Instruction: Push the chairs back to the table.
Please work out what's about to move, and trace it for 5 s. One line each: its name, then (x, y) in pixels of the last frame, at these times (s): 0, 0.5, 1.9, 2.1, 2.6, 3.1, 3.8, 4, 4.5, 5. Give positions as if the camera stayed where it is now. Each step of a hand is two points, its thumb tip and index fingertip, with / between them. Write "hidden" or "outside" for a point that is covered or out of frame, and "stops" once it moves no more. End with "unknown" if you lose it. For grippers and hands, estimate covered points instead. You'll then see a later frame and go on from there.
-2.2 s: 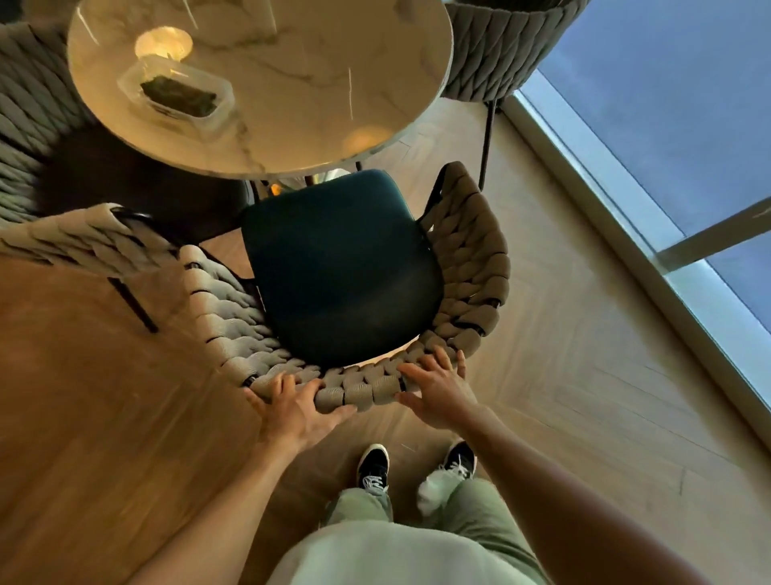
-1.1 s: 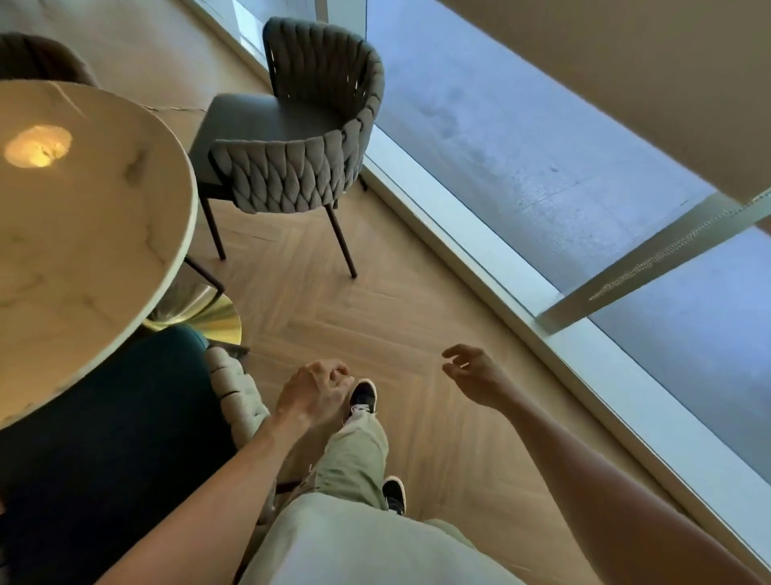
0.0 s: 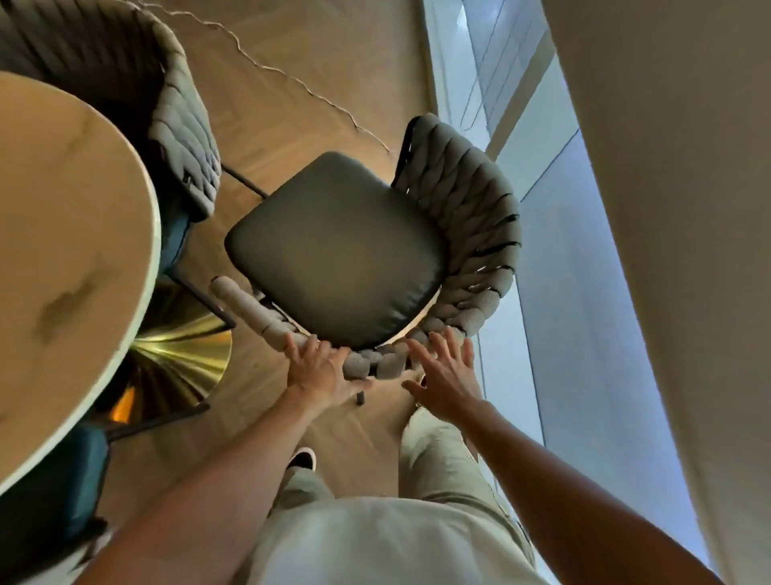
woven chair with dark grey seat: (367, 247) (378, 269) (279, 369) (273, 365) (269, 363) (269, 363) (261, 351) (271, 346) (284, 343) (293, 345)
woven chair with dark green seat: (120, 103) (120, 103) (120, 103) (120, 103) (120, 103) (120, 103) (120, 103) (120, 103) (41, 12) (49, 27)
left hand: (371, 379)/(348, 347) (421, 407)/(378, 381) (379, 515)/(327, 509) (369, 514)/(318, 502) (365, 372)/(349, 382) (366, 210)/(351, 219) (263, 185)/(245, 218) (242, 182)/(239, 215) (234, 196)/(236, 218) (246, 197)/(221, 215)
right hand: (403, 379)/(408, 337) (458, 395)/(454, 369) (403, 475)/(379, 443) (395, 477)/(370, 441) (393, 302)/(386, 300) (394, 164)/(388, 165) (304, 104)/(303, 111) (259, 89)/(259, 98) (155, 91)/(128, 103) (168, 118)/(158, 123)

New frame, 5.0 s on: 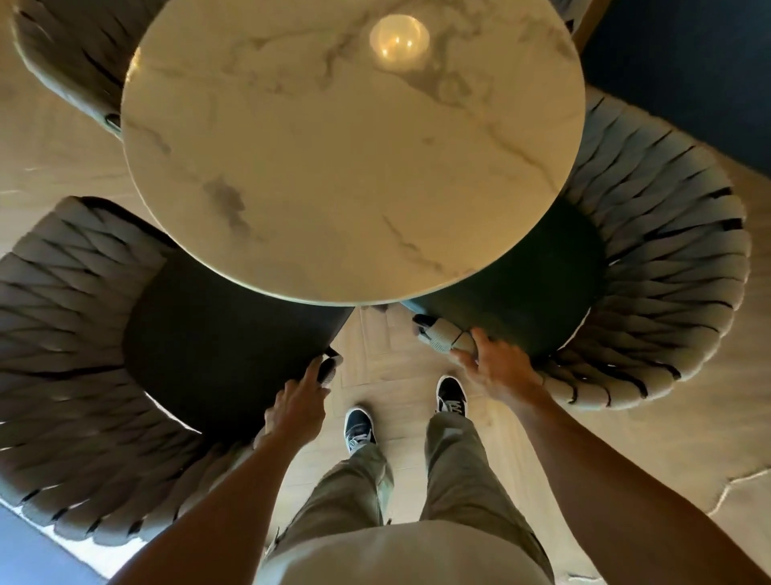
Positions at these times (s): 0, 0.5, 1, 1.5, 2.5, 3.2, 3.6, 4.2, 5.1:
woven chair with dark grey seat: (181, 362) (158, 372) (162, 364) (166, 375) (175, 383) (156, 393) (158, 393) outside outside
woven chair with dark green seat: (578, 265) (566, 309) (589, 274) (585, 283) (586, 302) (577, 302) (576, 301) (564, 277) (564, 277)
left hand: (323, 390)/(316, 355) (289, 421)/(274, 390) (286, 424)/(273, 402) (307, 417)/(294, 394) (304, 418)/(294, 397) (306, 425)/(298, 402) (306, 427)/(300, 405) (454, 473)/(440, 435) outside
right hand: (455, 347)/(471, 333) (461, 395)/(479, 375) (525, 374)/(533, 350) (517, 379)/(527, 357) (505, 397)/(520, 376) (504, 398)/(520, 375) (502, 397)/(523, 373) (582, 509)/(612, 469) outside

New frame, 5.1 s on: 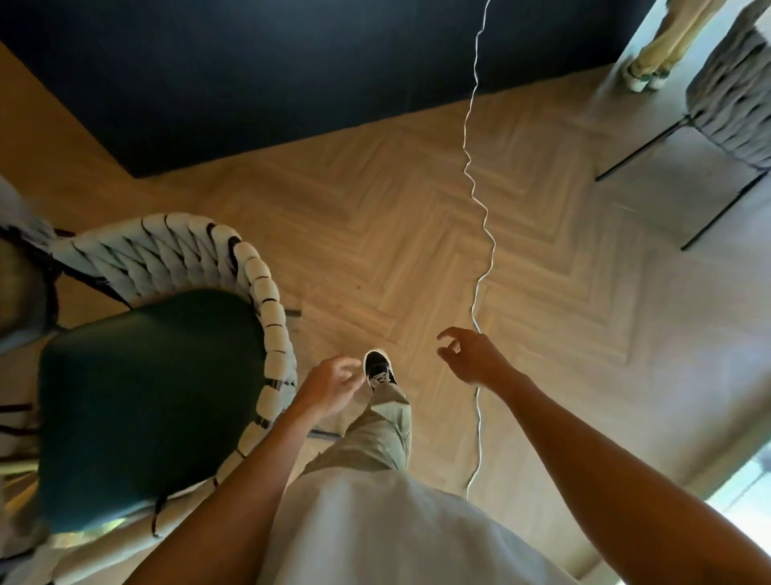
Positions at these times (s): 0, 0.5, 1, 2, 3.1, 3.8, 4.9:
woven chair with dark green seat: (163, 380) (163, 380) (163, 380) (167, 387) (212, 381) stops
woven chair with grey-brown seat: (24, 271) (24, 271) (24, 271) (24, 271) outside outside outside
left hand: (364, 374)/(361, 364) (338, 229)/(335, 230) (279, 169)/(277, 174) (61, 214)/(56, 224) (71, 243)/(70, 268) (106, 242)/(78, 268) (97, 230)/(89, 258)
right hand: (439, 349)/(437, 343) (400, 194)/(399, 198) (322, 111)/(319, 117) (65, 131)/(66, 142) (14, 167)/(12, 178) outside outside

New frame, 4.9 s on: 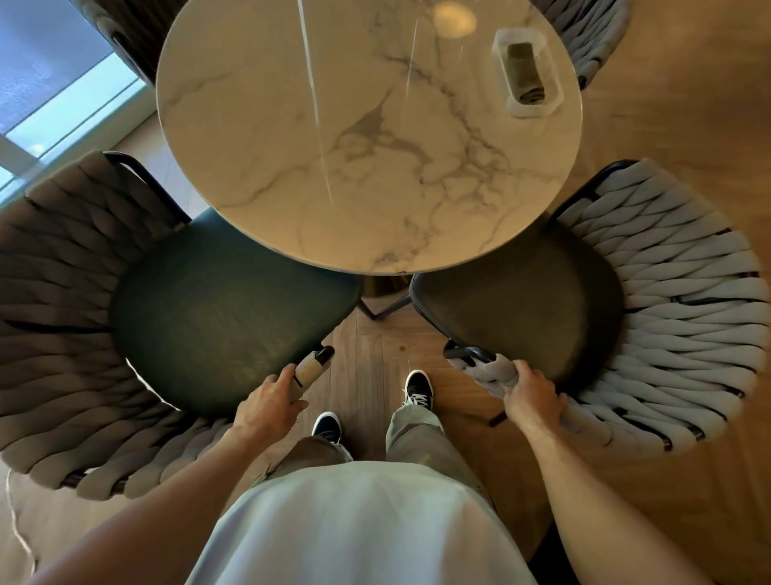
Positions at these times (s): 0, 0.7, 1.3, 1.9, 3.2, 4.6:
woven chair with teal seat: (587, 33) (587, 33) (587, 33) (587, 33) (587, 33) outside
woven chair with dark green seat: (187, 320) (432, 244) stops
left hand: (307, 400)/(294, 365) (341, 436)/(349, 394) (547, 537)/(545, 508) (749, 458)/(745, 447) outside (641, 164)/(624, 184)
right hand: (508, 387)/(511, 365) (473, 473)/(482, 455) outside outside/(762, 500) outside (615, 52)/(596, 51)

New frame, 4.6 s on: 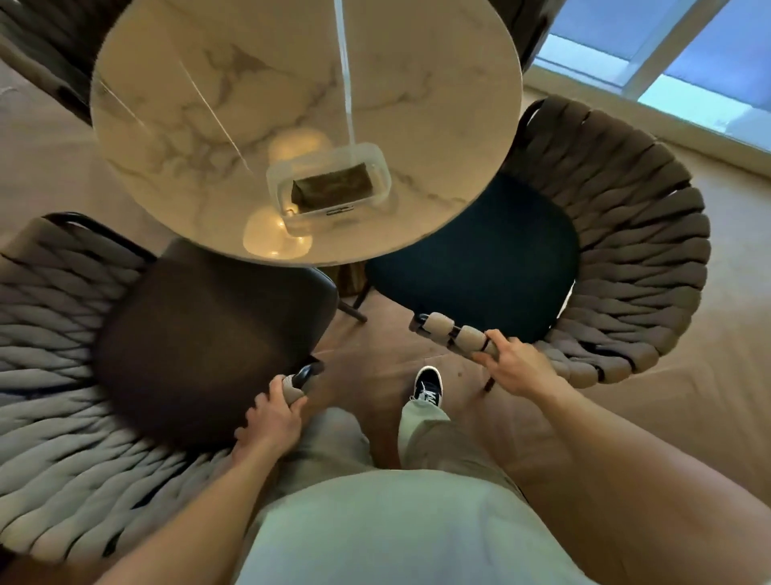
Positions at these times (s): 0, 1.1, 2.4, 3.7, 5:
woven chair with teal seat: (530, 259) (561, 251) (544, 281) (537, 271) (531, 253)
woven chair with grey-brown seat: (169, 368) (177, 364) (161, 365) (159, 371) (294, 326)
left hand: (300, 395)/(282, 380) (300, 395)/(281, 381) (292, 412)/(281, 375) (283, 417)/(274, 377) outside
right hand: (474, 351)/(487, 337) (531, 346)/(532, 329) (484, 368)/(472, 342) (477, 365)/(469, 340) outside

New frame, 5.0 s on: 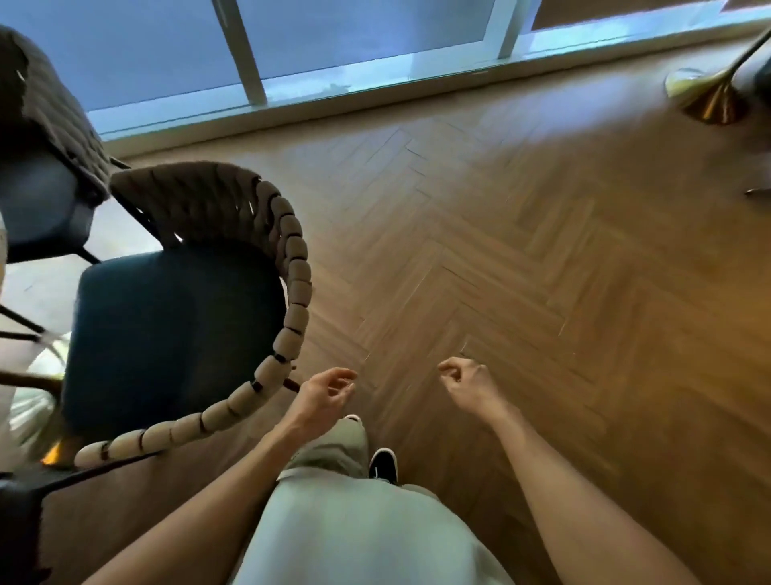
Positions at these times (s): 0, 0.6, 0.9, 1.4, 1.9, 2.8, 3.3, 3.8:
woven chair with teal seat: (193, 320) (193, 320) (193, 320) (193, 320) (189, 327) (202, 307) stops
left hand: (354, 384)/(358, 376) (388, 228)/(392, 228) (347, 163)/(350, 162) (213, 125)/(212, 126) (167, 161)/(153, 186) (191, 149)/(174, 166) (357, 151)/(363, 162) (433, 169)/(432, 176)
right hand: (444, 376)/(437, 370) (467, 240)/(461, 240) (430, 156)/(427, 161) (301, 90)/(299, 98) (163, 83)/(162, 93) (122, 73)/(124, 85) (205, 112)/(204, 128) (282, 197)/(280, 216)

